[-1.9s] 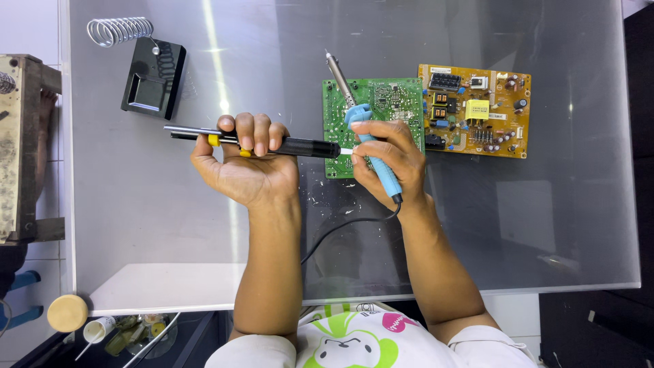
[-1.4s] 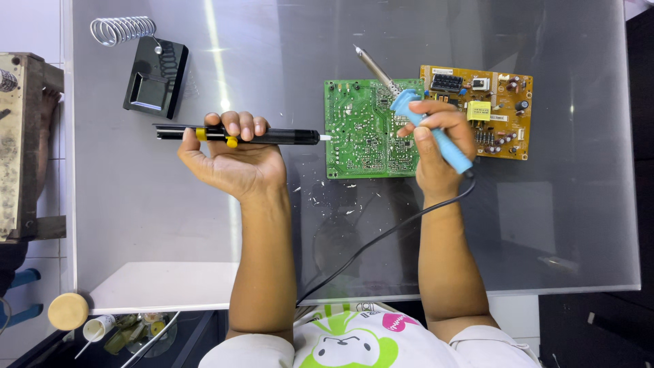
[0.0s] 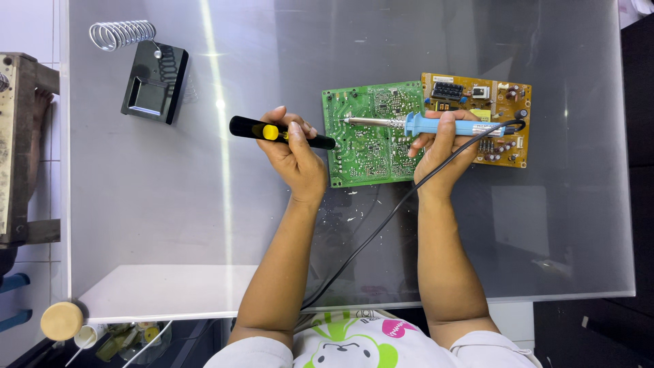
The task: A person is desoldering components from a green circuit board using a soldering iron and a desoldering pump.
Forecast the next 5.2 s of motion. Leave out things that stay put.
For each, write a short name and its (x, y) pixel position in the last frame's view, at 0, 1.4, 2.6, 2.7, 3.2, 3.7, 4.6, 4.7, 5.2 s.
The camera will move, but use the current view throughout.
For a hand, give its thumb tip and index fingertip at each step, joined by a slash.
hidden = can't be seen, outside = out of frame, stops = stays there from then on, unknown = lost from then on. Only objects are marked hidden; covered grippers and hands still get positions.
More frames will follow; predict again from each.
blue soldering iron: (429, 125) (424, 129) (408, 127) (403, 123) (397, 108) (411, 111) (429, 110) (453, 106) (477, 117)
black and yellow desoldering pump: (283, 134) (287, 134) (300, 130) (299, 131) (294, 120) (269, 108) (290, 101) (305, 102) (268, 132)
left hand: (293, 125)/(283, 114) (296, 124)/(288, 113) (313, 121)/(305, 108) (312, 120)/(305, 107) (307, 112)/(293, 96) (283, 101)/(257, 84) (308, 96)/(287, 77) (322, 98)/(306, 77) (211, 135)/(282, 141)
right hand: (450, 116)/(450, 117) (446, 121)/(447, 122) (403, 109)/(409, 120) (402, 103)/(408, 114) (391, 88)/(401, 96) (405, 96)/(413, 102) (426, 99)/(434, 101) (455, 95)/(464, 96) (496, 106)/(495, 112)

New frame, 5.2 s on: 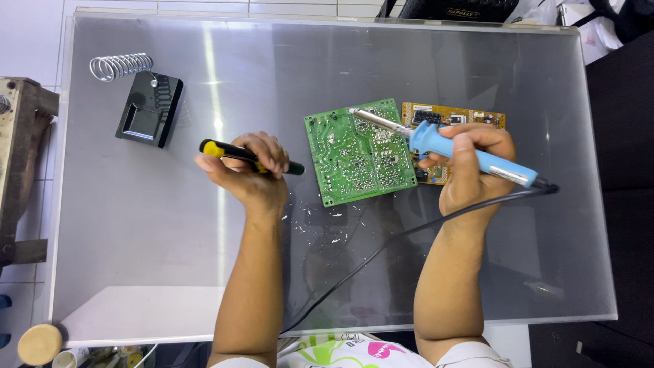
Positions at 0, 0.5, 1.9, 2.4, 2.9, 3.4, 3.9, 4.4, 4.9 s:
blue soldering iron: (446, 146) (413, 157) (452, 129) (415, 133) (412, 135) stops
black and yellow desoldering pump: (252, 157) (228, 163) (294, 203) stops
left hand: (197, 161)/(266, 166) (198, 156)/(214, 158) (321, 202)/(317, 178) (327, 201)/(305, 168) (327, 202)/(303, 167) (328, 202)/(303, 164) stops
right hand: (461, 136)/(462, 142) (411, 162)/(407, 156) (485, 113)/(473, 125) (437, 113)/(422, 128) (434, 113)/(419, 128) (431, 113)/(417, 128) (432, 113)/(419, 127) (421, 112)/(416, 125) (417, 119)/(418, 129)

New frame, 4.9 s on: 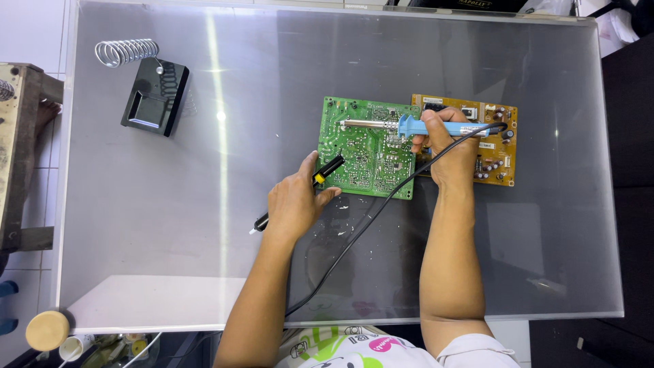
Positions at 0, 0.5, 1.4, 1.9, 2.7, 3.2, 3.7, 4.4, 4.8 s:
blue soldering iron: (418, 127) (417, 129) (417, 129) (457, 116) (456, 120) (456, 122) (390, 147) (366, 162) (366, 160)
black and yellow desoldering pump: (298, 193) (293, 189) (281, 95) (313, 91) (226, 134) (215, 131) (242, 149) (252, 157) (250, 157)
left hand: (338, 192)/(313, 154) (336, 189)/(311, 152) (297, 89)/(264, 63) (331, 95)/(305, 58) (197, 119)/(197, 91) (198, 119)/(206, 100) (186, 134)/(197, 119) (192, 142)/(204, 128) (192, 145)/(204, 131)
right hand: (428, 111)/(429, 121) (427, 112)/(427, 126) (425, 117)/(429, 127) (476, 105)/(473, 112) (480, 104)/(472, 112) (476, 107)/(468, 114) (373, 158)/(372, 150) (351, 170)/(348, 171) (354, 169)/(352, 172)

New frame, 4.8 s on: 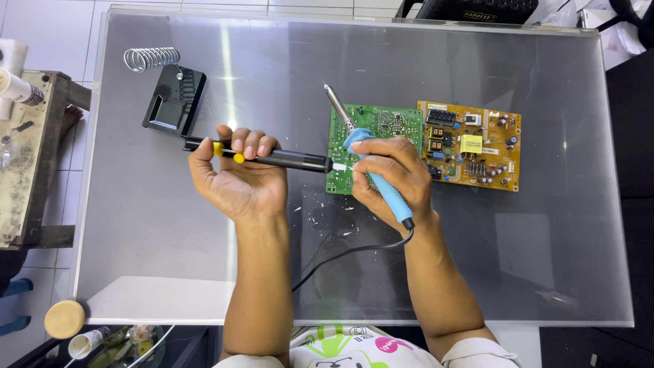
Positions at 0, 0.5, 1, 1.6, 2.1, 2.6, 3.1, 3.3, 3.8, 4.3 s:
blue soldering iron: (368, 156) (385, 150) (412, 127) (440, 128) (433, 128) (433, 128) (427, 126) stops
black and yellow desoldering pump: (260, 154) (205, 158) (243, 154) (296, 151) (307, 153) (306, 154) (306, 151) (303, 141) (296, 113) (297, 109)
left hand: (206, 141)/(219, 129) (206, 144)/(191, 135) (254, 143)/(233, 134) (309, 144)/(292, 130) (321, 146)/(308, 131) (320, 147)/(308, 131) (327, 144)/(305, 126) (321, 136)/(302, 118) (313, 107)/(291, 87) (314, 102)/(292, 83)
right hand: (357, 165)/(355, 168) (376, 163)/(373, 166) (415, 141)/(416, 139) (467, 113)/(459, 118) (457, 113)/(452, 118) (455, 114)/(450, 118) (445, 109)/(444, 115) (442, 109)/(441, 116) stops

